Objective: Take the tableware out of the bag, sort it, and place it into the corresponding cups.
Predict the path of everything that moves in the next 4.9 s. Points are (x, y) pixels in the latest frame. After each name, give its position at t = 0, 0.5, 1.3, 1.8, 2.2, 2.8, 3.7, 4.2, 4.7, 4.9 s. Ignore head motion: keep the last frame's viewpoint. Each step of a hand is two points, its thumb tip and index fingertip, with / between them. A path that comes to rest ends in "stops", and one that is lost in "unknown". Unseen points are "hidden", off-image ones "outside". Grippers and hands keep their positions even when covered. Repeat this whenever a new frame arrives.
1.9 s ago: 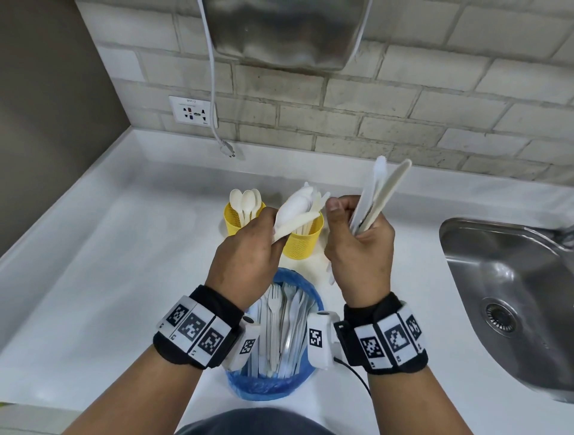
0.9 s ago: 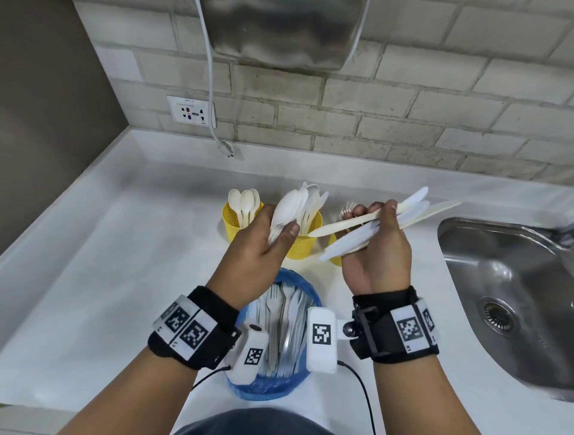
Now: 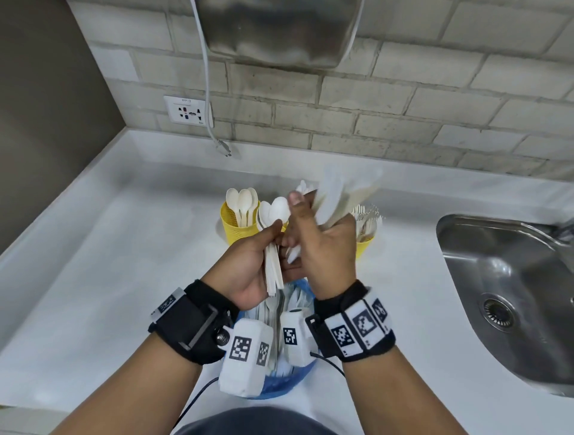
first bunch of plastic knives: (325, 211) (346, 212) (311, 196) (303, 209) stops
bunch of white plastic spoons: (272, 242) (267, 239) (251, 222) (262, 222) (268, 229) (271, 233) (272, 214) (269, 181) (241, 214) (247, 214)
left hand: (284, 219)/(304, 237) (278, 218)/(286, 238) (258, 208)/(268, 220) (268, 210)/(276, 226) (268, 207)/(281, 225) (278, 220)/(290, 231) (263, 206)/(276, 229) (223, 207)/(228, 204) (233, 232)/(235, 228) (233, 233)/(235, 229)
right hand: (294, 194)/(295, 220) (325, 200)/(310, 229) (296, 183)/(308, 206) (303, 186)/(302, 194) (291, 200)/(287, 198) (279, 197)/(275, 201) (270, 189)/(268, 182) (281, 149)/(279, 147) (239, 193)/(239, 182) (264, 200)/(261, 183)

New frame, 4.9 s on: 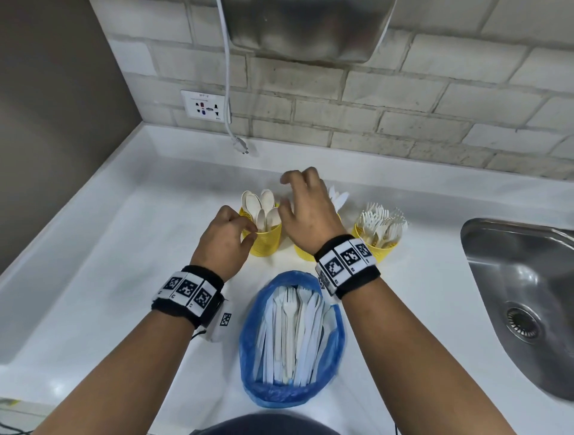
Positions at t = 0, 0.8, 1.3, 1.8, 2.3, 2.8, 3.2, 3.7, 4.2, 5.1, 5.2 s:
left hand: (252, 235)/(253, 230) (258, 239)/(254, 231) (284, 342)/(274, 346) (271, 337)/(254, 329) (281, 338)/(256, 307) (285, 337)/(260, 303) (293, 335)/(264, 296) (296, 328)/(276, 326) (290, 328)/(272, 299) (283, 321)/(270, 297) (290, 322)/(271, 296)
right hand: (285, 203)/(282, 184) (320, 243)/(320, 236) (292, 339)/(304, 361) (314, 347)/(332, 374) (301, 337)/(320, 351) (294, 328)/(321, 315) (301, 328)/(314, 330) (289, 322)/(310, 338) (289, 323)/(304, 325) (296, 316)/(307, 315) (298, 318)/(307, 318)

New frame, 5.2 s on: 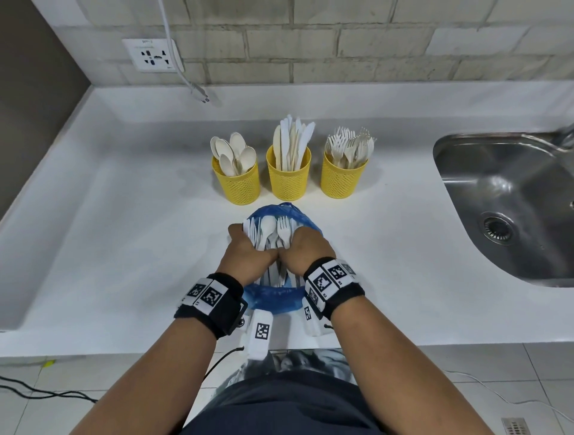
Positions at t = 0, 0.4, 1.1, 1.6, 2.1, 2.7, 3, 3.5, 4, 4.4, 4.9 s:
left hand: (273, 250)/(251, 231) (267, 251)/(246, 231) (277, 258)/(269, 244) (272, 259)/(267, 245) (269, 253)/(266, 242) (281, 248)/(280, 246) (278, 247)/(277, 240) (293, 265)/(274, 240) (278, 259)/(268, 239) (286, 255)/(272, 232) (294, 252)/(276, 230)
right hand: (281, 247)/(290, 247) (278, 250)/(291, 250) (283, 250)/(293, 249) (286, 253)/(295, 260) (285, 252)/(289, 257) (283, 255)/(276, 262) (286, 251)/(287, 246) (283, 244)/(297, 255) (302, 244)/(309, 242) (292, 260)/(296, 253) (296, 250)/(300, 255)

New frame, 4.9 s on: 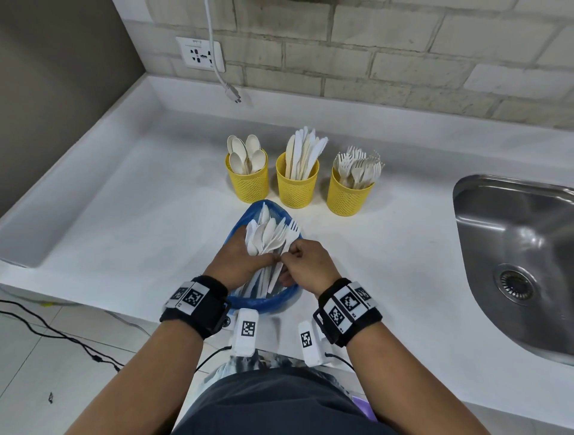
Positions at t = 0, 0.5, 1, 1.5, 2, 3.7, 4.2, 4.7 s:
bunch of mixed plastic cutlery: (265, 247) (261, 238) (265, 214) (279, 203) (271, 195) (250, 188) (227, 184) (224, 184)
left hand: (279, 257)/(268, 232) (279, 243)/(264, 220) (282, 222)/(280, 195) (298, 221)/(293, 181) (308, 208)/(299, 190) (280, 202)/(277, 185) (245, 199)/(239, 176) (236, 200)/(229, 191)
right hand: (281, 256)/(284, 261) (280, 257)/(272, 255) (252, 257)/(257, 215) (269, 238)/(255, 225) (268, 226)/(272, 198) (271, 186)/(241, 176) (263, 175)/(253, 158) (241, 168)/(233, 146)

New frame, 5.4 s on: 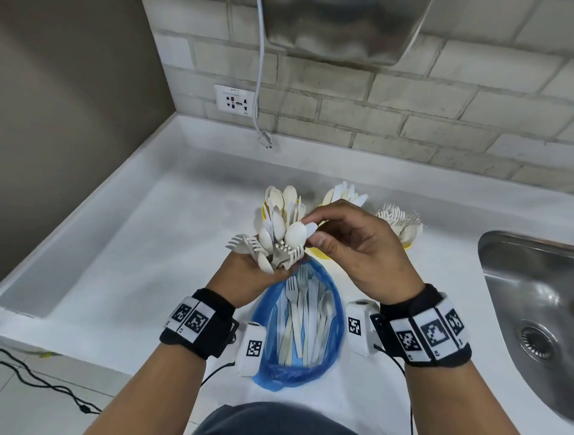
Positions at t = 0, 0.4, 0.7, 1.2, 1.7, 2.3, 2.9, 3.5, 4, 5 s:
bunch of mixed plastic cutlery: (276, 243) (274, 247) (274, 248) (275, 249) (276, 243) (277, 242) (268, 235) (269, 234) (270, 237) (277, 250)
second bunch of plastic knives: hidden (299, 231) (312, 221) (337, 195) (330, 216) (337, 213) (338, 219) (314, 220) (356, 210) (350, 204)
left hand: (297, 265)/(297, 243) (296, 272)/(299, 262) (299, 273)/(303, 260) (299, 274)/(302, 262) (302, 266)/(303, 260) (302, 269)/(304, 260) (296, 255)/(301, 239) (298, 251)/(305, 233) (297, 258)/(298, 253) (307, 268)/(318, 256)
right hand: (314, 234)/(305, 219) (308, 222)/(308, 211) (323, 191)/(329, 185) (342, 186)/(341, 191) (313, 216)/(309, 219) (316, 204)/(310, 202) (320, 208)/(317, 212) (307, 218)/(298, 219) (361, 191)/(347, 199) (323, 201)/(327, 209)

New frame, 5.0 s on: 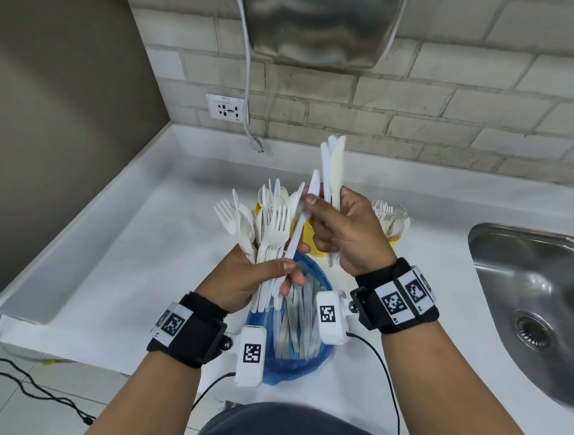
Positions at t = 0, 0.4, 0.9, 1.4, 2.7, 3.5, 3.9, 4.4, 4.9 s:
bunch of mixed plastic cutlery: (266, 244) (275, 241) (301, 248) (333, 258) (351, 241) (353, 240) (352, 240) (351, 243) (350, 245)
second bunch of plastic knives: (333, 197) (334, 206) (417, 196) (415, 198) (432, 203) (410, 181) (416, 181) (415, 191) (438, 189)
left hand: (295, 260)/(305, 249) (302, 256)/(312, 245) (333, 266)/(340, 250) (364, 275)/(374, 259) (379, 260)/(386, 251) (382, 259)/(388, 248) (379, 255)/(386, 248) (373, 259)/(390, 252) (374, 262)/(389, 253)
right hand: (307, 196)/(311, 203) (320, 200)/(310, 219) (414, 179)/(401, 194) (377, 201)/(376, 198) (430, 184)/(419, 197) (372, 186)/(375, 186) (383, 182)/(388, 183) (393, 187)/(385, 198) (432, 170)/(422, 180)

